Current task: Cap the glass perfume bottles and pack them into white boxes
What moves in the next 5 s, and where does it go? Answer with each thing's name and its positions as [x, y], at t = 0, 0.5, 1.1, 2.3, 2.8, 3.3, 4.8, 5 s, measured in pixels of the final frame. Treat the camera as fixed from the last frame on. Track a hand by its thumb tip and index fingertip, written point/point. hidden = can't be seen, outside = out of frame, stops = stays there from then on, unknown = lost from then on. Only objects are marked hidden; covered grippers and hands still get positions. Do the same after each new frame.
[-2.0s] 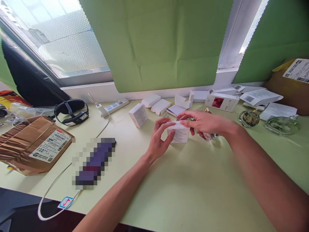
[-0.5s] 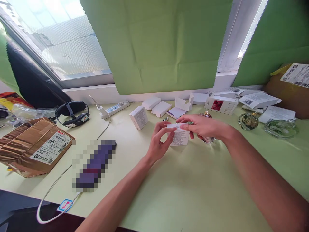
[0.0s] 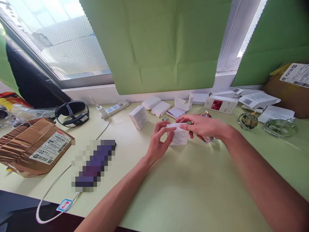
small white box with printed text: [178, 135] [178, 135] [177, 134] [149, 124] [144, 124] stops
white box with red rose picture: [221, 105] [221, 105] [221, 105] [221, 105] [221, 105] [219, 104] [195, 120] [194, 122]
left hand: [172, 134]/[177, 129] [172, 134]/[177, 129] [174, 134]/[170, 124] [153, 125]/[151, 116] [171, 136]/[175, 131] [172, 138]/[176, 133] [170, 133]/[175, 124] [171, 134]/[175, 124]
right hand: [179, 126]/[177, 124] [179, 126]/[177, 124] [185, 117]/[182, 113] [223, 106]/[221, 103] [251, 98]/[255, 91] [221, 96]/[223, 92] [192, 135]/[194, 126] [191, 135]/[194, 127]

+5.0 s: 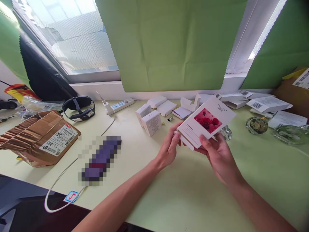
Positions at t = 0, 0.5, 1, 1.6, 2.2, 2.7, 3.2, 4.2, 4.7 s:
white box with red rose picture: [206, 122] [207, 126] [202, 130] [194, 128] [182, 140] [181, 137] [181, 142] [188, 162] [196, 165]
white folded cardboard insert: [189, 104] [189, 104] [189, 104] [189, 104] [189, 104] [189, 104] [189, 104] [204, 87] [188, 138]
left hand: [179, 133]/[183, 124] [181, 135]/[184, 123] [185, 142]/[185, 125] [176, 136]/[178, 124] [177, 132]/[175, 127] [172, 135]/[172, 138] [193, 150]/[181, 134] [180, 140]/[184, 138] [167, 120]/[181, 122]
right hand: [201, 136]/[203, 128] [199, 139]/[204, 120] [196, 141]/[195, 126] [196, 141]/[192, 135] [188, 147]/[185, 139] [185, 150]/[190, 143] [183, 158]/[184, 147] [216, 85]/[215, 88] [204, 117]/[198, 112]

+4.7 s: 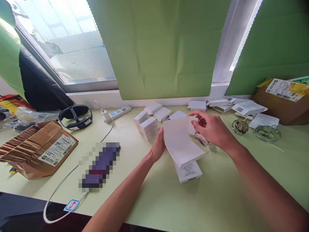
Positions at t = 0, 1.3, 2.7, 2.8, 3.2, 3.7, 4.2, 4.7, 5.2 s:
white folded cardboard insert: [182, 140] [185, 133] [191, 136] [193, 136] [191, 134] [188, 132] stops
left hand: [163, 126]/[176, 126] [171, 131]/[173, 120] [178, 136]/[181, 130] [179, 136]/[182, 132] [179, 136]/[180, 131] [177, 135]/[180, 128] [178, 136]/[179, 129] stops
right hand: [193, 121]/[189, 118] [190, 142]/[190, 132] [191, 143]/[193, 125] [192, 142]/[195, 124] [195, 140]/[188, 127] [193, 139]/[189, 130] stops

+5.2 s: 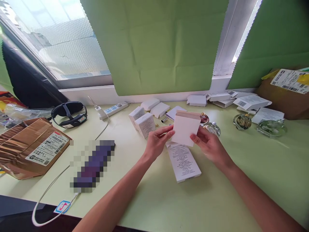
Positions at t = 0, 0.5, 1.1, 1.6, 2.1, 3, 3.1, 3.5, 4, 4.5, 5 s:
white box with red rose picture: [183, 162] [183, 162] [183, 161] [185, 151] [179, 141] [180, 141] [181, 141] [181, 141] [177, 139] stops
white folded cardboard insert: [185, 129] [186, 128] [188, 126] [194, 121] [177, 116] [174, 119] [175, 119] [174, 121] [172, 118] stops
left hand: [174, 133]/[174, 127] [175, 133]/[175, 126] [174, 145]/[171, 149] [175, 143]/[174, 140] [175, 139]/[173, 127] [177, 140]/[172, 127] [177, 140]/[172, 125] [175, 136]/[171, 126] [171, 130]/[167, 124] stops
right hand: [190, 136]/[186, 126] [191, 134]/[187, 127] [193, 133]/[190, 124] [199, 129]/[195, 120] [188, 126]/[179, 110] [186, 125]/[181, 117] [188, 125]/[184, 117] [187, 128]/[183, 122] [185, 123]/[177, 112] [182, 123]/[176, 116] [182, 126]/[176, 116]

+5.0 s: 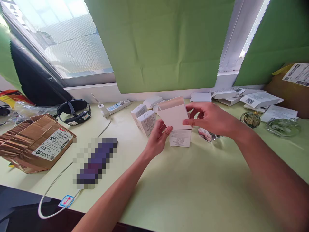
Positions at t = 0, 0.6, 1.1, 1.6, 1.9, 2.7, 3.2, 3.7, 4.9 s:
white folded cardboard insert: [174, 115] [174, 116] [178, 121] [178, 125] [178, 125] [177, 135] [177, 138] [179, 137] [175, 125]
left hand: [172, 127]/[171, 121] [171, 127]/[172, 120] [169, 125]/[173, 117] [168, 125]/[174, 122] [170, 126]/[174, 123] [175, 141]/[171, 126] [176, 143]/[173, 128] [175, 140]/[175, 128] [169, 129]/[171, 119]
right hand: [185, 123]/[179, 113] [182, 119]/[182, 119] [187, 127]/[187, 122] [183, 122]/[187, 129] [183, 122]/[195, 133] [180, 130]/[187, 131] [179, 132]/[170, 126] [178, 133]/[168, 129] [179, 128]/[175, 119]

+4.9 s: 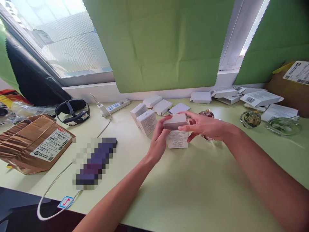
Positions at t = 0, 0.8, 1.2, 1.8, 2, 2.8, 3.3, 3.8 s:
white box with red rose picture: [177, 136] [172, 135] [170, 147] [174, 157] stops
left hand: [169, 128]/[171, 118] [166, 123]/[159, 127] [165, 125]/[167, 126] [163, 121]/[166, 121] [160, 119]/[163, 120] [168, 123]/[169, 124] [204, 126]/[206, 124] [204, 127]/[208, 126]
right hand: [180, 127]/[175, 118] [204, 102]/[199, 99] [219, 100]/[217, 97] [230, 122]/[234, 108] [228, 124]/[228, 115] [207, 135]/[209, 123] [204, 136]/[202, 126] [204, 137]/[203, 125]

